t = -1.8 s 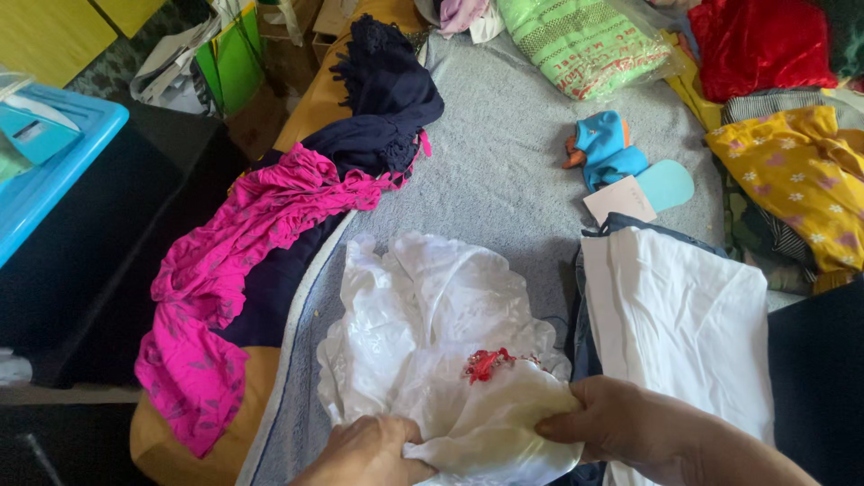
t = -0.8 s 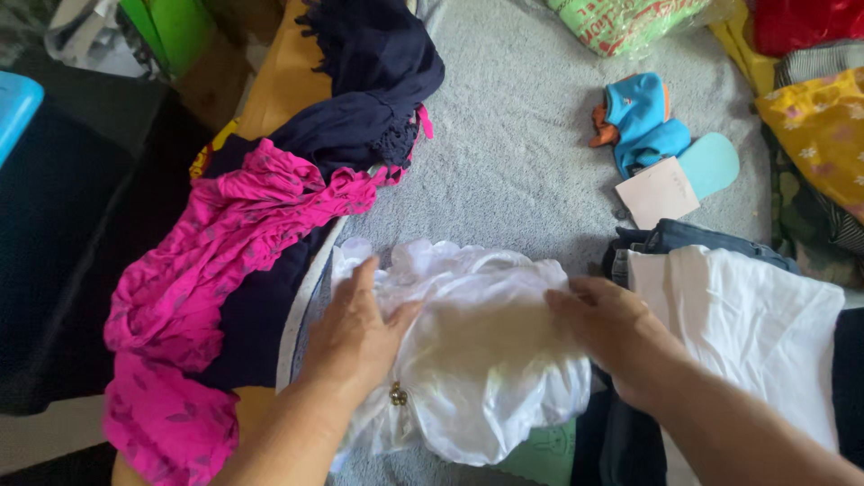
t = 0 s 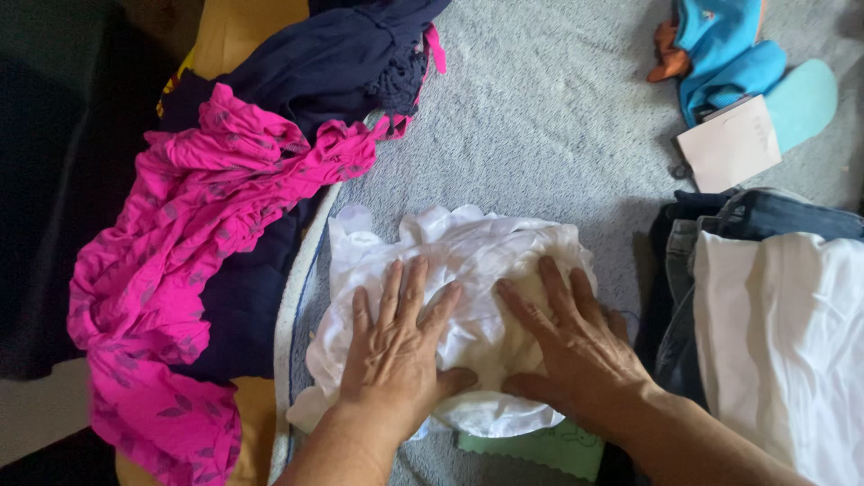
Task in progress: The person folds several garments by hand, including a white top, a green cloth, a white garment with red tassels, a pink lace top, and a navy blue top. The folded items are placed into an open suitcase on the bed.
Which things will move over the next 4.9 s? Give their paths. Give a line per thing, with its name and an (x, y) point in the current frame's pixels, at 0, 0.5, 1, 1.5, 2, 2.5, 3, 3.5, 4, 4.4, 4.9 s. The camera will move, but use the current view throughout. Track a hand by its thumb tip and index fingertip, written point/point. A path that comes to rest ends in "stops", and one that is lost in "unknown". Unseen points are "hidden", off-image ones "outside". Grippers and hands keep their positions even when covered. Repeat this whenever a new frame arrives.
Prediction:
white satin garment with red tassels: (459, 317) (427, 362) stops
pink leaf-print garment: (182, 250) (182, 250) (176, 226) (375, 341) (414, 343) (534, 414) (606, 419) outside (503, 453) (373, 443) (380, 410)
left hand: (477, 381)/(454, 280) (472, 342)/(434, 244) (316, 230)/(267, 203) (609, 453)/(581, 414) (294, 343)/(302, 336) outside/(579, 479) (570, 477)/(534, 446) (560, 452)/(639, 434) outside/(328, 453) outside/(171, 468) (146, 454)/(190, 407)
right hand: (508, 394)/(500, 283) (493, 381)/(501, 274) (471, 343)/(486, 277) (549, 338)/(485, 368) outside outside/(587, 481) outside outside outside/(767, 475) outside outside

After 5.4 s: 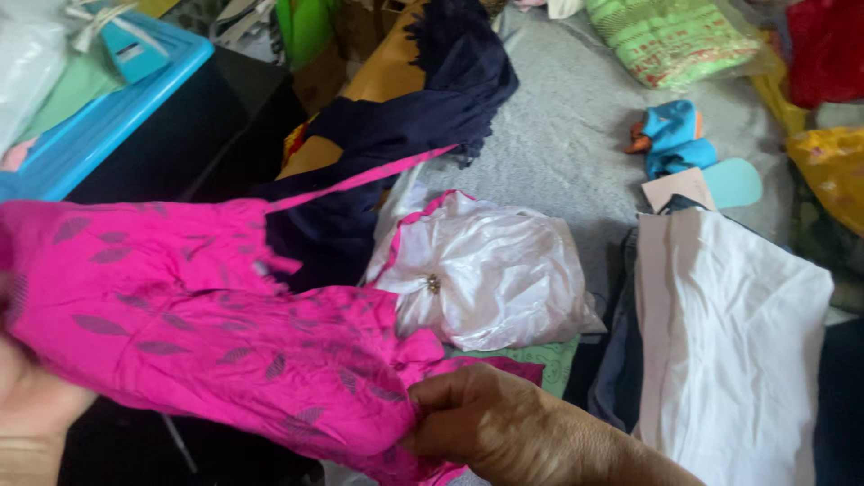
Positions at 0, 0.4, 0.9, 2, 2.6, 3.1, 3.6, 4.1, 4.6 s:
pink leaf-print garment: (229, 331) (355, 321) (458, 279) (472, 238) (528, 240) (519, 250) (556, 219) (576, 129) (492, 290)
left hand: (29, 230)/(73, 194) (193, 217)/(217, 186) (318, 190)/(291, 157) (236, 127)/(238, 104) (503, 120)/(483, 127) (531, 137)/(572, 140) (494, 47)/(512, 38) (478, 22)/outside (434, 267)/(456, 269)
right hand: (419, 449)/(401, 462) (489, 311)/(442, 316) (690, 208)/(644, 181) (775, 181)/(732, 176) (605, 154)/(560, 187) (643, 196)/(632, 148) (665, 188)/(614, 162) (637, 190)/(606, 174) (548, 346)/(523, 336)

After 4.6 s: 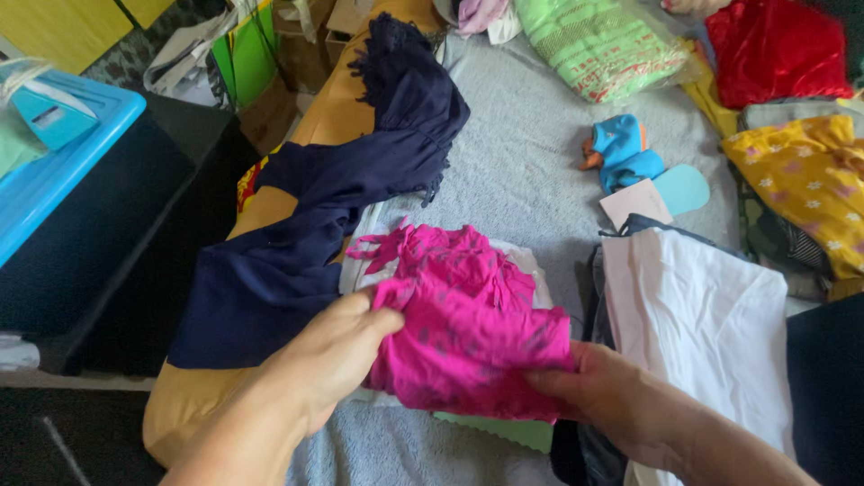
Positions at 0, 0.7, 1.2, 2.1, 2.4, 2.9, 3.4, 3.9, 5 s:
pink leaf-print garment: (462, 324) (453, 319) (441, 314) (441, 314) (441, 314) (441, 314) hidden hidden hidden
navy blue garment with lace trim: (337, 189) (337, 189) (337, 189) (442, 214) (422, 262) (422, 320) (465, 348) (435, 325) (470, 309)
left hand: (399, 315)/(422, 311) (426, 318)/(419, 286) (387, 217)/(334, 162) (483, 314)/(490, 291) (458, 301)/(461, 321) (410, 293)/(385, 314) (533, 302)/(470, 274) (389, 238)/(447, 236) (514, 324)/(388, 279)
right hand: (523, 376)/(498, 367) (464, 403)/(435, 321) (466, 392)/(438, 335) (526, 245)/(478, 258) (520, 271)/(476, 273) (530, 378)/(517, 346) (569, 332)/(506, 326) (593, 315)/(571, 318) (618, 281)/(571, 278)

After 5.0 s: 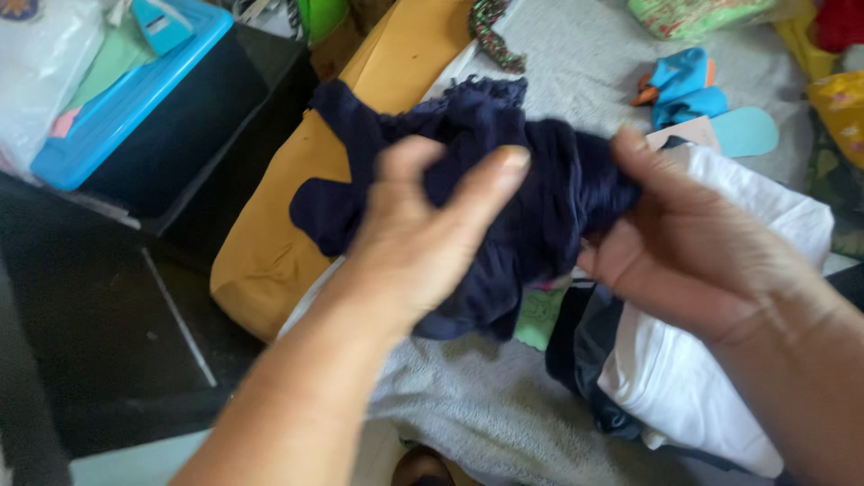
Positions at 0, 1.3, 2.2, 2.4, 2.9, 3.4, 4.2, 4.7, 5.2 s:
navy blue garment with lace trim: (493, 216) (534, 153) (463, 271) (464, 263) (470, 260) (486, 249) (511, 236) (470, 247) (481, 255)
right hand: (616, 145)/(574, 146) (829, 135)/(759, 125) (568, 259)/(524, 263) (577, 280)/(541, 259) (572, 281)/(536, 283) (735, 217)/(709, 213) (809, 124)/(767, 125) (662, 178)/(656, 161) (536, 226)/(508, 221)

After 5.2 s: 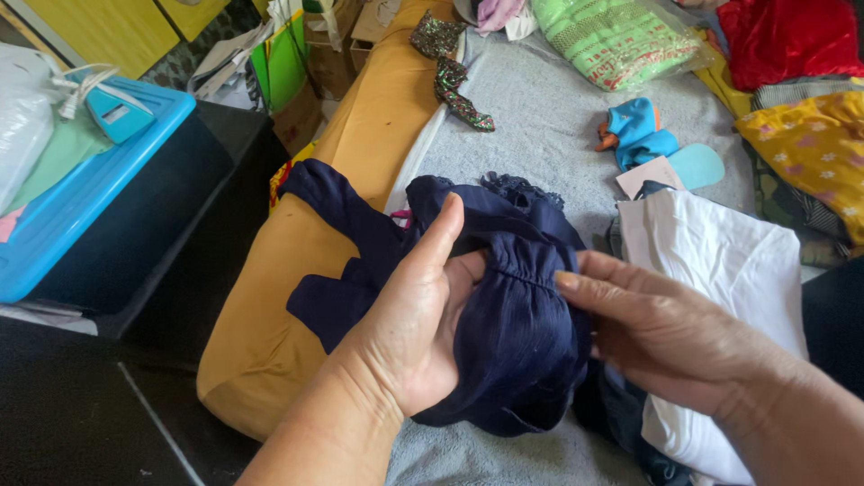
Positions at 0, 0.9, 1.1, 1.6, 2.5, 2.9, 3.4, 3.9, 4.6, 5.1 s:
navy blue garment with lace trim: (506, 304) (527, 304) (548, 308) (574, 338) (636, 342) (581, 321) (502, 329) (468, 310) (482, 297) (493, 291)
left hand: (448, 200)/(542, 254) (473, 296)/(489, 306) (499, 277)/(506, 292) (513, 255)/(520, 265) (507, 286)/(552, 324) (417, 236)/(467, 246) (352, 238)/(387, 261) (267, 247)/(216, 222) (254, 209)/(270, 155) (293, 224)/(295, 201)
right hand: (568, 273)/(533, 269) (694, 244)/(659, 230) (733, 240)/(711, 219) (739, 262)/(673, 206) outside/(802, 198) (795, 226)/(741, 212) (699, 243)/(660, 236) (665, 194)/(619, 200) (739, 202)/(717, 165) (774, 167)/(752, 153)

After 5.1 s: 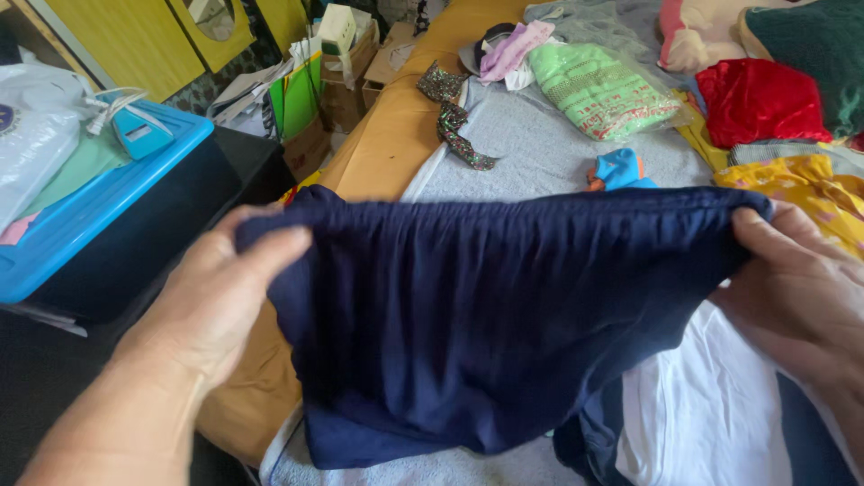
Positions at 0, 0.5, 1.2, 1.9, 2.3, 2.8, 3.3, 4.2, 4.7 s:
navy blue garment with lace trim: (486, 311) (575, 301) (554, 337) (599, 354) (597, 344) (545, 344) (676, 292) (631, 278) (483, 305)
left hand: (307, 236)/(309, 217) (373, 159)/(439, 177) (435, 233)/(466, 271) (658, 252)/(668, 245) (656, 250)/(605, 206) (620, 208)/(554, 177) (645, 356)/(628, 332) (499, 327)/(493, 348) (367, 294)/(322, 273)
right hand: (744, 212)/(725, 199) (806, 163)/(755, 172) (771, 174)/(713, 190) (688, 186)/(641, 203) (677, 187)/(628, 203) (586, 269)/(563, 254) (779, 194)/(735, 189) (804, 169)/(759, 127) (629, 234)/(594, 240)

